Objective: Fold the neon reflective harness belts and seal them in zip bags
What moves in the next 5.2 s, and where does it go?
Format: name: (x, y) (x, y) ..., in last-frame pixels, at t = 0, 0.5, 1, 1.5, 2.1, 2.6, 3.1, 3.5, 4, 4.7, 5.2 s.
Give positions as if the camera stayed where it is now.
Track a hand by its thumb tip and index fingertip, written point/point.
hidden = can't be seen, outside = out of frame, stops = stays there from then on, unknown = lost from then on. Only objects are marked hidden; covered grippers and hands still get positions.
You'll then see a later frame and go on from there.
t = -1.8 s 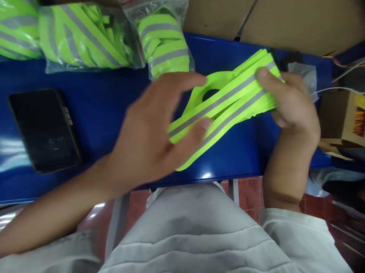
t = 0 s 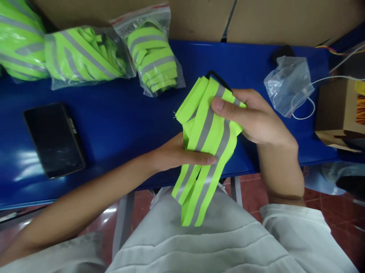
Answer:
neon reflective harness belt: (207, 136) (204, 139) (193, 142) (197, 143) (207, 135) (196, 136) (195, 143) (193, 135) (192, 136) (188, 136) (186, 134)
left hand: (218, 162)/(221, 141) (210, 160)/(214, 145) (202, 161)/(208, 148) (203, 168)/(207, 155) (188, 134)/(191, 134) (192, 139)/(187, 131) (196, 155)/(197, 146) (198, 148)/(199, 142) (198, 150)/(202, 140) (196, 146)/(200, 135) (197, 154)/(194, 144)
right hand: (207, 102)/(207, 115) (203, 105)/(203, 121) (190, 108)/(184, 100) (195, 100)/(188, 100) (207, 87)/(197, 87) (202, 97)/(199, 84) (196, 103)/(189, 93) (196, 95)/(191, 93) (193, 97)/(187, 94) (191, 101)/(186, 99) (180, 145)/(173, 106)

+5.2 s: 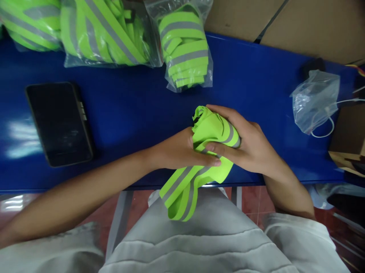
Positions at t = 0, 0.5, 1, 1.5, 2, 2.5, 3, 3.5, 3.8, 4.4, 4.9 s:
neon reflective harness belt: (214, 140) (241, 123) (230, 121) (237, 123) (234, 122) (228, 125) (220, 129) (217, 132) (217, 133) (213, 136) (215, 129)
left hand: (223, 164)/(217, 151) (233, 130)/(218, 154) (225, 142)/(216, 122) (222, 155)/(221, 150) (219, 156)/(215, 152) (219, 152)/(213, 155) (220, 154)/(213, 151) (216, 163)/(212, 155) (213, 162)/(208, 158) (218, 158)/(212, 153) (211, 156)/(212, 152)
right hand: (206, 151)/(205, 108) (243, 126)/(233, 104) (234, 121)/(233, 106) (249, 120)/(225, 106) (253, 111)/(225, 108) (248, 102)/(221, 97) (240, 113)/(227, 94) (208, 151)/(214, 99) (211, 146)/(217, 102) (204, 143)/(207, 113) (207, 139)/(213, 106)

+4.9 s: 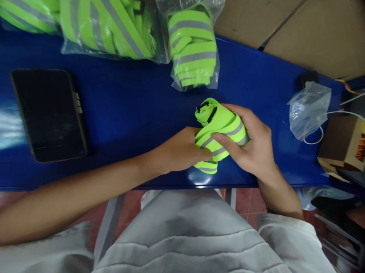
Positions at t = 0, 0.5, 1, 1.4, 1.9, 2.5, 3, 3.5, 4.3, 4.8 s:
neon reflective harness belt: (220, 131) (227, 128) (229, 124) (230, 124) (238, 113) (242, 105) (233, 109) (231, 114) (215, 115) (211, 114)
left hand: (213, 158)/(214, 153) (217, 159)/(222, 158) (218, 156)/(220, 150) (211, 158)/(217, 151) (215, 136)/(213, 107) (220, 125)/(212, 102) (213, 123)/(211, 101) (210, 116)/(216, 102) (226, 143)/(210, 99) unknown
right hand: (212, 140)/(219, 108) (220, 140)/(232, 108) (231, 130)/(232, 117) (233, 131)/(232, 119) (243, 116)/(243, 108) (249, 105)/(243, 98) (233, 116)/(238, 105) (234, 118)/(237, 110) (218, 134)/(219, 110) (220, 130)/(213, 99)

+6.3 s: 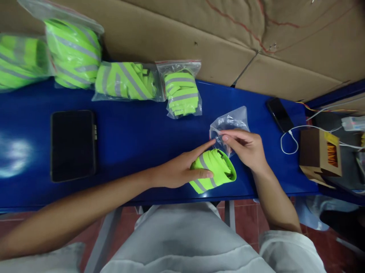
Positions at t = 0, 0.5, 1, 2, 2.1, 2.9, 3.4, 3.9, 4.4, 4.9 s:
neon reflective harness belt: (213, 170) (210, 161) (208, 157) (200, 140) (202, 140) (202, 143) (200, 138) (209, 146) (210, 150) (208, 146)
clear zip bag: (230, 129) (240, 133) (228, 132) (211, 109) (213, 109) (209, 114) (210, 116) (228, 133) (242, 131) (239, 132)
left hand: (216, 174)/(217, 141) (214, 164)/(211, 140) (212, 160)/(207, 147) (203, 141)/(191, 121) (204, 143)/(192, 122) (204, 138)/(195, 125) (201, 135)/(190, 123) (206, 161)/(204, 128) (204, 165)/(213, 138) (205, 161)/(209, 130)
right hand: (222, 140)/(218, 134) (223, 151)/(216, 147) (214, 165)/(206, 151) (215, 152)/(218, 144) (212, 152)/(221, 138) (219, 145)/(220, 145) (210, 155)/(212, 152) (204, 159)/(200, 147) (214, 164)/(216, 132) (208, 159)/(213, 134)

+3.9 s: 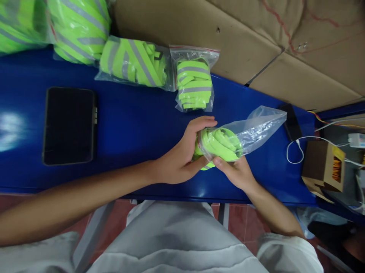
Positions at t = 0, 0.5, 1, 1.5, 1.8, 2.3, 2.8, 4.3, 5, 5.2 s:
neon reflective harness belt: (218, 146) (219, 151) (216, 145) (215, 146) (214, 146) (216, 149) (213, 147) (211, 135) (218, 123) (223, 123)
clear zip bag: (244, 135) (263, 134) (257, 135) (249, 137) (238, 135) (246, 140) (248, 138) (226, 129) (222, 113) (223, 121)
left hand: (213, 161)/(218, 126) (211, 166)/(230, 139) (212, 161)/(225, 129) (209, 156)/(221, 130) (214, 155)/(214, 122) (210, 159)/(222, 122) (201, 157)/(238, 161) (203, 145)/(214, 118) (200, 132)/(202, 130) (201, 142)/(204, 147)
right hand: (211, 159)/(206, 146) (220, 165)/(226, 132) (213, 159)/(221, 133) (210, 161)/(211, 139) (204, 165)/(203, 142) (218, 176)/(207, 146) (220, 148)/(227, 123) (213, 153)/(212, 134) (215, 147)/(228, 134) (226, 143)/(234, 142)

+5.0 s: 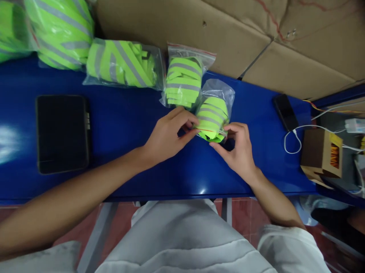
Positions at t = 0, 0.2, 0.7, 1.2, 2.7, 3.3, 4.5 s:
neon reflective harness belt: (212, 119) (217, 118) (205, 127) (200, 171) (202, 167) (202, 166) (204, 168)
clear zip bag: (215, 108) (217, 117) (207, 134) (209, 187) (203, 160) (203, 158) (205, 162)
bagged rolled neon belt: (185, 78) (187, 83) (187, 85) (185, 90) stops
left hand: (195, 129)/(197, 127) (196, 140)/(200, 144) (206, 165)/(204, 172) (216, 177)/(212, 175) (212, 140)/(202, 137) (201, 117)/(201, 136) (212, 143)/(209, 140)
right hand: (212, 144)/(223, 130) (222, 139)/(230, 137) (225, 148)/(225, 154) (253, 227)/(232, 177) (227, 137)/(229, 140) (231, 135)/(234, 140) (224, 143)/(228, 144)

